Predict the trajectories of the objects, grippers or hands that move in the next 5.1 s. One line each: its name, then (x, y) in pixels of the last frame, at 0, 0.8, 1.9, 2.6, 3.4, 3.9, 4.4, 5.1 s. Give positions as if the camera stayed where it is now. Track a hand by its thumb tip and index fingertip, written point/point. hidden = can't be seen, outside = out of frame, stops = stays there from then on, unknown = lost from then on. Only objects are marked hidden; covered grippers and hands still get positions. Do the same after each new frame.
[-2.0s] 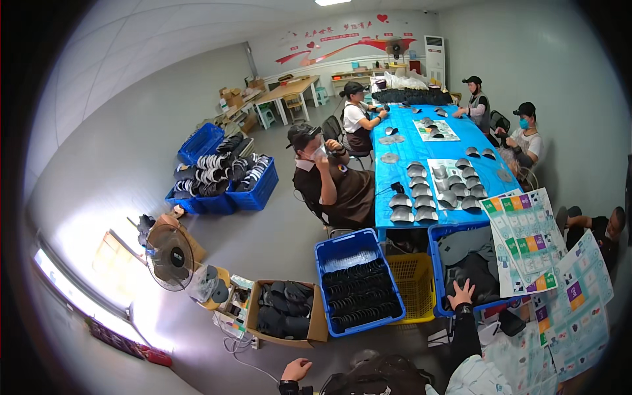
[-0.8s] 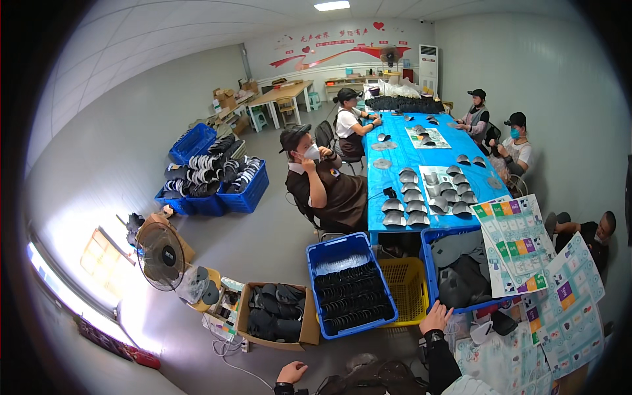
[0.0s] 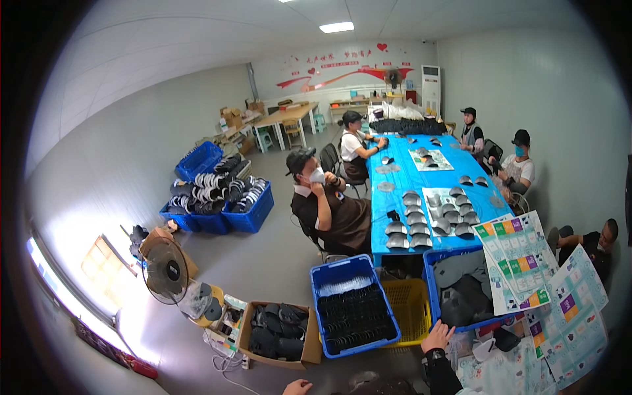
white face mask: (484, 350) (484, 350) (484, 350) (484, 350) (484, 350) hidden hidden (458, 316)
left hand: (312, 383)/(308, 380) (311, 381)/(308, 380) (319, 367)/(317, 364) outside/(380, 382) outside (345, 362)/(344, 354) outside/(305, 394) (348, 363)/(346, 358)
right hand: (429, 333)/(442, 318) (431, 332)/(442, 318) (430, 332)/(441, 319) (431, 332)/(442, 318) (427, 334)/(439, 317) (477, 342)/(491, 341) (482, 337)/(488, 340) (461, 325)/(462, 326)

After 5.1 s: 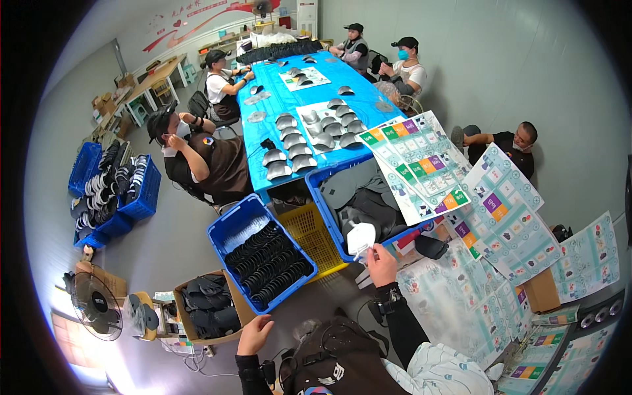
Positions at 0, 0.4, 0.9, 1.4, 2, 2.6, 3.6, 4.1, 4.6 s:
left hand: (271, 322)/(267, 317) (274, 336)/(271, 331) (264, 345)/(261, 342) (253, 350)/(250, 347) (271, 383)/(273, 384) (234, 362)/(232, 365) (210, 324)/(206, 325) (194, 325)/(205, 326) (202, 332)/(202, 333)
right hand: (369, 248)/(371, 248) (358, 238)/(361, 234) (324, 296)/(325, 291) (316, 262)/(317, 260) (299, 303)/(301, 300) (271, 312)/(275, 309) (232, 323)/(225, 308) (224, 325)/(226, 310) (220, 327)/(225, 321)

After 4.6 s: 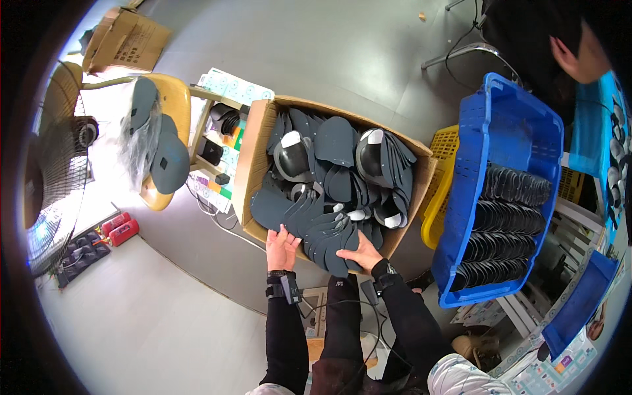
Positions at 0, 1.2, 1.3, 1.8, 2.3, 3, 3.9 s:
stack of dark gray fabric pieces: (316, 232) (323, 237) (323, 241) (397, 309) outside (544, 383) (546, 346)
left hand: (283, 225)/(280, 227) (305, 219)/(292, 209) (306, 223)/(297, 212) (380, 311)/(361, 271) unknown
right hand: (338, 251)/(343, 227) (336, 239)/(336, 225) (334, 245)/(335, 227) (409, 322)/(408, 277) outside/(540, 376) (529, 378)/(535, 366) (530, 332)/(527, 329)

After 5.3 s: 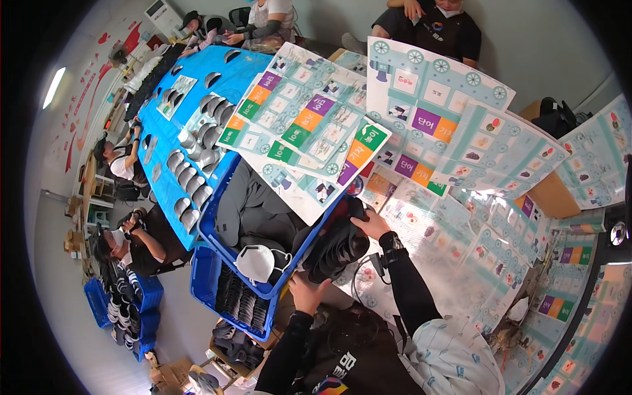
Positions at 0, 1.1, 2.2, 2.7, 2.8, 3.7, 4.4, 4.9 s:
white face mask: (256, 263) (256, 263) (256, 263) (256, 263) (256, 263) (242, 278) (207, 356) (204, 367)
stack of dark gray fabric pieces: (334, 249) (343, 226) (342, 233) stops
left hand: (326, 279)/(299, 267) (334, 262)/(312, 247) (279, 321)/(272, 317) (281, 373)/(281, 373) (283, 374)/(286, 375) (256, 356)/(260, 355) (206, 359)/(196, 348) (204, 371)/(192, 363)
right hand: (352, 217)/(362, 212) (352, 220)/(372, 212) (339, 264)/(341, 259) (275, 295)/(276, 293) (269, 285)/(272, 282) (245, 276)/(246, 274) (219, 357)/(215, 356) (214, 363)/(211, 362)

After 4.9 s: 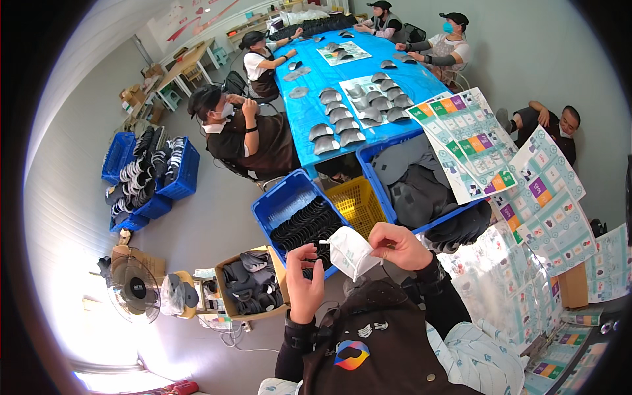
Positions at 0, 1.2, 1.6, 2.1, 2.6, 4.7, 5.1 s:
white face mask: (352, 252) (367, 291) (368, 293) (364, 286) (362, 290) (356, 286) (366, 286)
left hand: (324, 263)/(316, 245) (351, 281)/(347, 271) (345, 281)/(348, 273) (347, 283)/(344, 276) (346, 282)/(346, 276) (349, 270)/(347, 270) (361, 272)/(356, 267)
right hand: (373, 252)/(377, 247) (363, 281)/(363, 271) (361, 279)/(360, 273) (361, 282)/(359, 274) (360, 282)/(359, 274) (361, 271)/(361, 265) (365, 262)/(364, 257)

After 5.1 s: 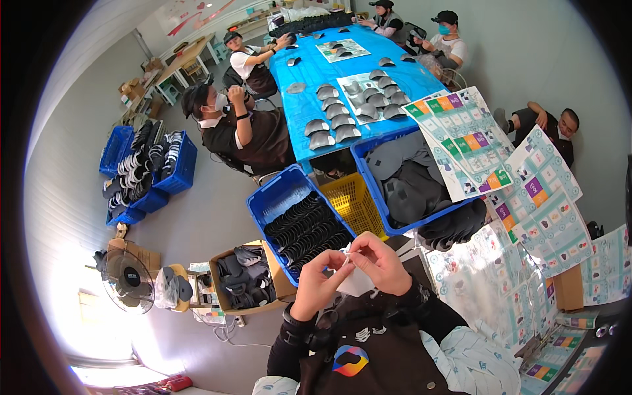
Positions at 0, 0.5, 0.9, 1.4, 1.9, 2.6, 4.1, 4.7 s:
white face mask: (354, 279) (347, 281) (343, 283) (339, 278) (340, 267) (361, 262) (316, 255) (320, 249)
left hand: (350, 265)/(345, 260) (346, 263)/(344, 259) (341, 259)/(341, 258) (336, 259)/(335, 257) (326, 258)/(326, 258) (328, 240)/(350, 249) (249, 262)/(256, 267) (261, 255)/(269, 260)
right hand: (353, 254)/(352, 249) (356, 259)/(357, 251) (359, 253)/(358, 248) (359, 251)/(360, 245) (367, 240)/(369, 233) (369, 256)/(367, 253) (387, 223)/(379, 230) (383, 220)/(379, 224)

